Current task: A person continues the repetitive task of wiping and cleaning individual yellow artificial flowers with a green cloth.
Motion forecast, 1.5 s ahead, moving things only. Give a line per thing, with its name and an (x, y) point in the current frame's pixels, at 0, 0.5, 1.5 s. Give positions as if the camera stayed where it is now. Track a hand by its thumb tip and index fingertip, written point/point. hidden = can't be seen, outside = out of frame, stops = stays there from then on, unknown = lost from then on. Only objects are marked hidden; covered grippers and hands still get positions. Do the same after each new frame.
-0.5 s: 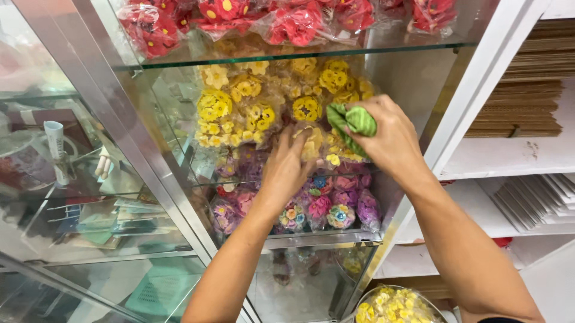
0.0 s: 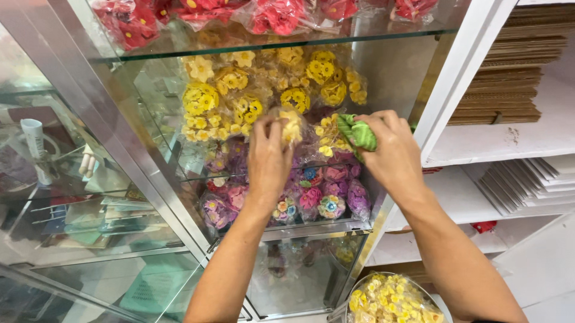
green cloth: (358, 133) (337, 128) (341, 108)
wrapped pale yellow flower bunch: (288, 127) (277, 106) (277, 98)
wrapped small yellow flower bunch: (332, 138) (316, 124) (324, 105)
left hand: (293, 143)/(288, 126) (279, 106)/(277, 103) (284, 105)/(282, 95)
right hand: (358, 148)/(357, 120) (337, 143)/(335, 123) (333, 124)/(340, 103)

